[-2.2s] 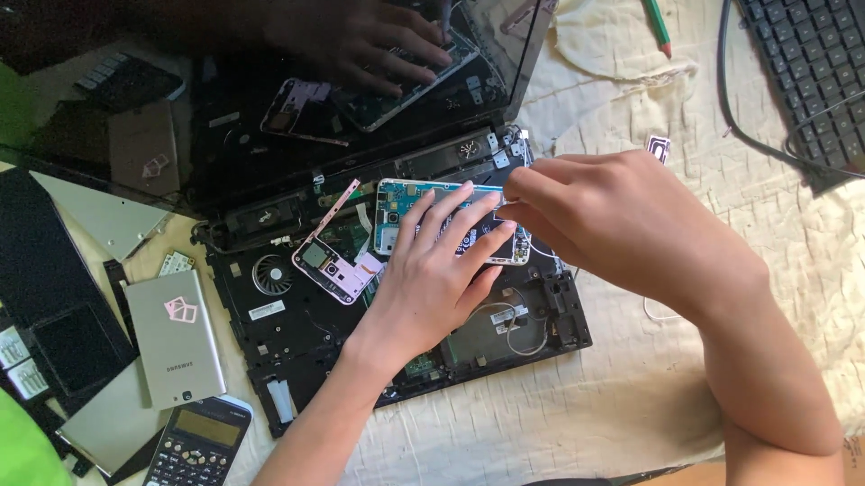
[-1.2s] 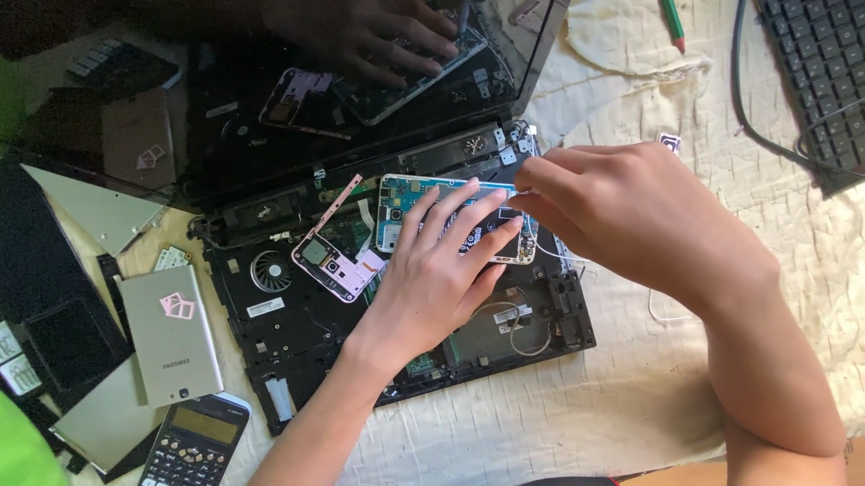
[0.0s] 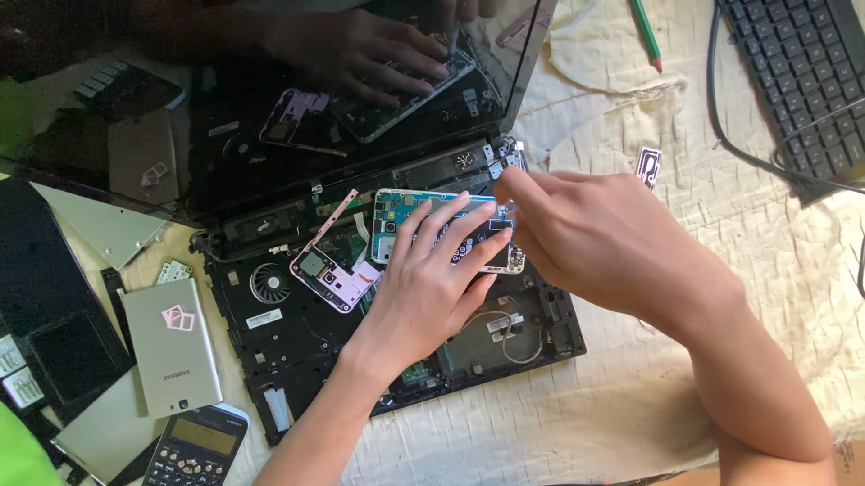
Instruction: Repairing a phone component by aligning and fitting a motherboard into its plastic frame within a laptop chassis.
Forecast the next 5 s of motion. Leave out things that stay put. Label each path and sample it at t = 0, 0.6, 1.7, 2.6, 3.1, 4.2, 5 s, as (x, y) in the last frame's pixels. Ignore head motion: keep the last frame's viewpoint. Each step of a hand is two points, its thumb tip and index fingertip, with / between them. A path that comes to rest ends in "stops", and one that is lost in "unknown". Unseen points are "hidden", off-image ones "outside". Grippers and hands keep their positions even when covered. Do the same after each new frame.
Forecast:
right hand: (512, 215)/(522, 208) (495, 217)/(520, 206) (498, 205)/(511, 178) (511, 206)/(516, 202) (522, 217)/(513, 210) (515, 214)/(537, 227) (527, 205)/(530, 227)

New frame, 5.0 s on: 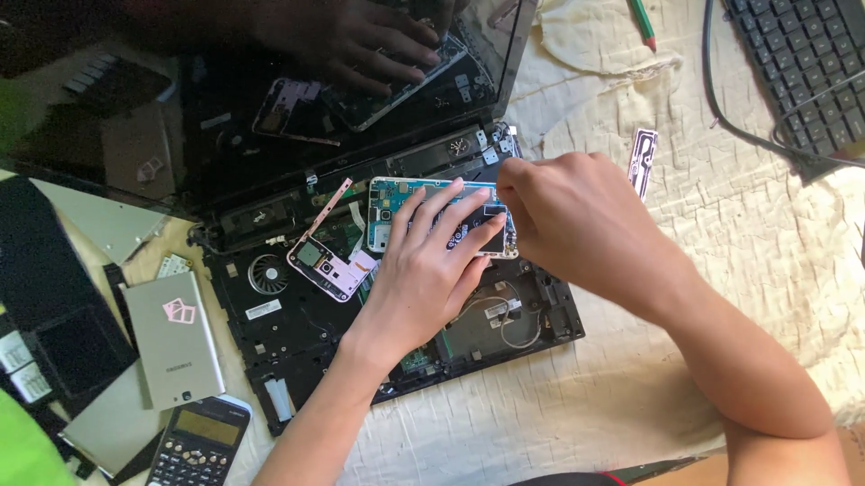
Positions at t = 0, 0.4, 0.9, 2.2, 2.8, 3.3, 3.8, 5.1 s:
white precision screwdriver: hidden (676, 116) (653, 118) (517, 223) (512, 218) (511, 233) (515, 238) (503, 250)
left hand: (485, 252)/(500, 222) (486, 258)/(505, 220) (482, 249)/(499, 212) (452, 233)/(447, 214) (457, 236)/(449, 218) (453, 252)/(451, 235) (457, 256)/(452, 239) (443, 246)/(446, 237)
right hand: (519, 189)/(523, 212) (656, 132)/(650, 145) (616, 141)/(617, 146) (492, 235)/(495, 229) (489, 228)/(489, 222) (492, 244)/(484, 240) (497, 246)/(491, 245) (477, 259)/(470, 251)

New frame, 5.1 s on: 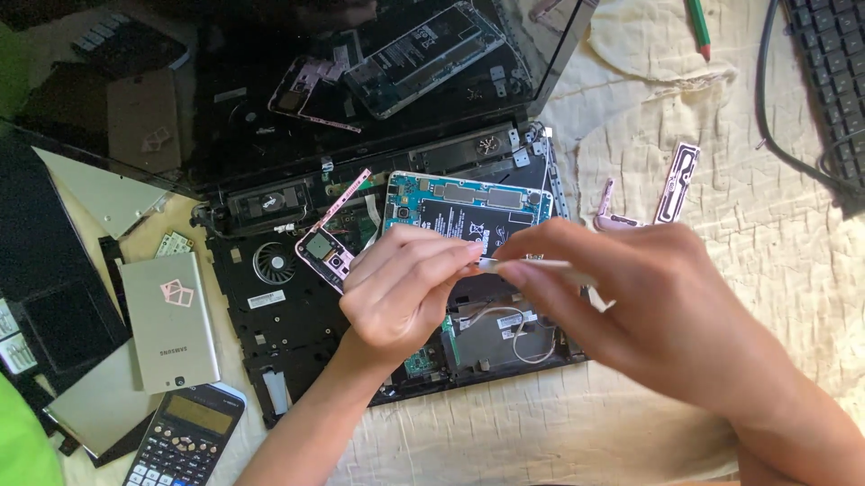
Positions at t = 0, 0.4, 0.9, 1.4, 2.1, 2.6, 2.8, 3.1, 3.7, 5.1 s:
opened smartphone with blue motherboard and black battery: (468, 220) (468, 220) (468, 220) (459, 224) (447, 227) (450, 217) (450, 218) (448, 218) stops
white precision screwdriver: (543, 270) (551, 258) (546, 250) (565, 206) (424, 198) (421, 179) (419, 183) (404, 190) (400, 193) hidden
left hand: (474, 256)/(478, 248) (482, 257)/(482, 243) (488, 253)/(485, 236) (396, 225)/(408, 197) (389, 227)/(373, 187) (373, 181)/(371, 164) (365, 179)/(366, 167) (368, 188)/(373, 169) (365, 183)/(373, 168) (385, 206)/(378, 197)
right hand: (514, 277)/(505, 267) (523, 261)/(513, 258) (513, 253)/(510, 252) (526, 217)/(531, 204) (391, 213)/(416, 199) (382, 191)/(420, 179) (380, 190)/(420, 184) (368, 200)/(399, 189) (364, 200)/(401, 192) (338, 216)/(418, 212)

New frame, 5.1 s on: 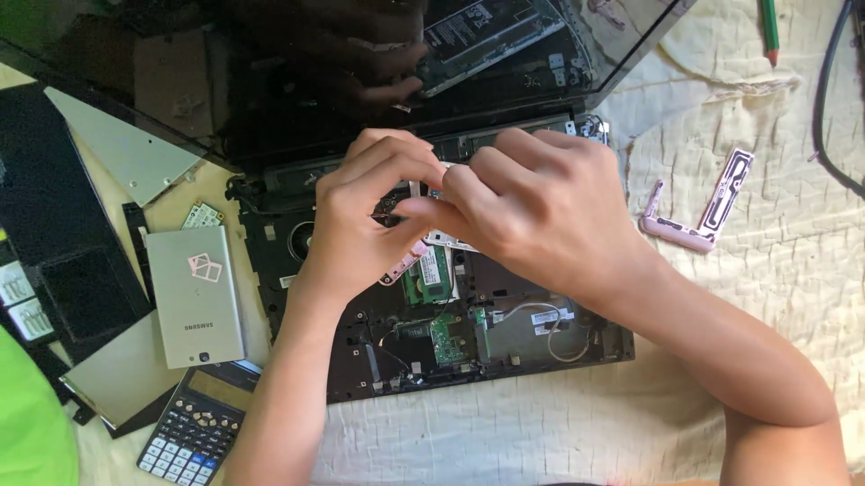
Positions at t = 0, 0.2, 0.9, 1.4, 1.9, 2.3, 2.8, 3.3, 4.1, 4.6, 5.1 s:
opened smartphone with blue motherboard and black battery: (497, 216) (508, 215) (507, 211) (506, 209) (506, 212) (507, 213) (506, 216) (502, 212) (515, 207) stops
left hand: (450, 195)/(443, 185) (454, 214)/(442, 186) (442, 188)/(442, 188) (456, 202)/(450, 189) (439, 192)/(451, 180) (454, 198)/(450, 183) (445, 193)/(457, 181) (444, 188)/(438, 190) (439, 208)/(456, 172) (446, 207)/(459, 168) (426, 202)/(460, 171)
right hand: (403, 202)/(487, 204) (414, 201)/(469, 196) (408, 212)/(464, 194) (431, 192)/(475, 202) (445, 181)/(476, 193) (423, 185)/(490, 200) (496, 167)/(489, 202) (409, 199)/(460, 198) (478, 187)/(455, 190) (462, 194)/(450, 187) (459, 195)/(438, 175)

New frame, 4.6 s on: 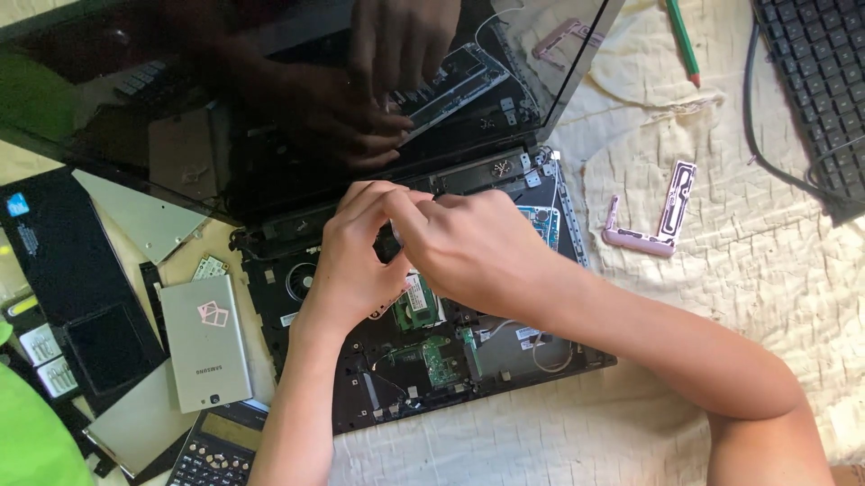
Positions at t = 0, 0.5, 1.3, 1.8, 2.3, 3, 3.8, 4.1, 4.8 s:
pink plastic phone frame with camera cutout: (377, 302) (377, 302) (377, 302) (377, 302) (377, 302) (377, 302) (377, 302) (377, 302) (360, 287)
white precision screwdriver: hidden hidden hidden hidden hidden hidden (517, 192) (665, 201) (644, 208)
left hand: (420, 237)/(427, 202) (403, 234)/(427, 205) (402, 238)/(422, 200) (420, 247)/(419, 216) (415, 242)/(422, 210) (401, 241)/(425, 210) (436, 246)/(423, 204) (419, 230)/(423, 196) (366, 275)/(340, 259)
right hand: (430, 224)/(419, 219) (428, 225)/(409, 210) (428, 232)/(417, 205) (428, 220)/(412, 210) (432, 220)/(411, 205) (438, 229)/(414, 211) (484, 195)/(491, 206) (645, 187)/(652, 191) (622, 196)/(634, 201)

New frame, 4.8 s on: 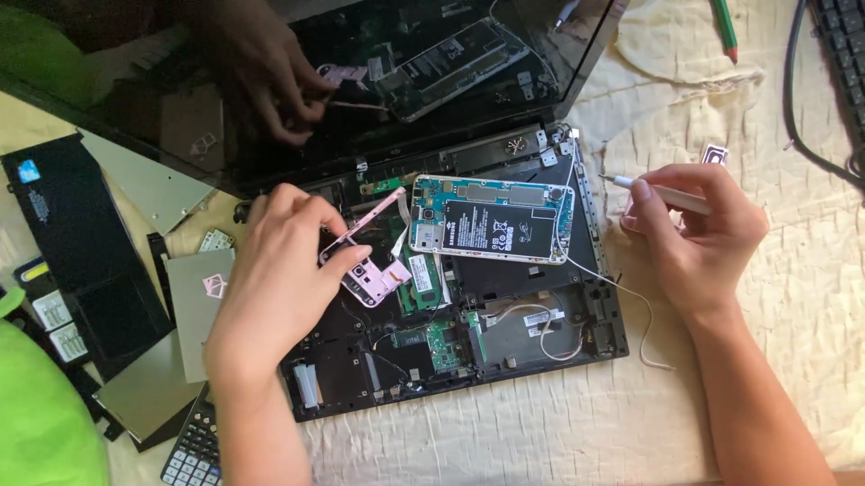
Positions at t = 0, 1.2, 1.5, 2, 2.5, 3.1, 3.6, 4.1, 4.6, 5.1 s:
pink plastic phone frame with camera cutout: (359, 266) (433, 212) (433, 215) (434, 218) (434, 232) stops
white precision screwdriver: (662, 193) (654, 195) (650, 196) (648, 196) (650, 201) (646, 202) (644, 202) (642, 202) (644, 203) (641, 217)
left hand: (366, 254)/(340, 237) (439, 268)/(450, 210) (445, 267)/(446, 167) (438, 265)/(443, 173) (439, 275)/(444, 192) (440, 276)/(444, 201) (444, 278)/(446, 191) (444, 287)/(447, 192) (440, 280)/(447, 192) (442, 278)/(439, 187)
right hand: (638, 180)/(652, 185) (630, 183)/(636, 186) (627, 186)/(633, 189) (625, 188)/(632, 191) (620, 196)/(630, 192) (615, 195)/(626, 193) (615, 197)/(626, 196) (614, 199)/(624, 195) (614, 196)/(625, 195) (615, 211)/(626, 209)

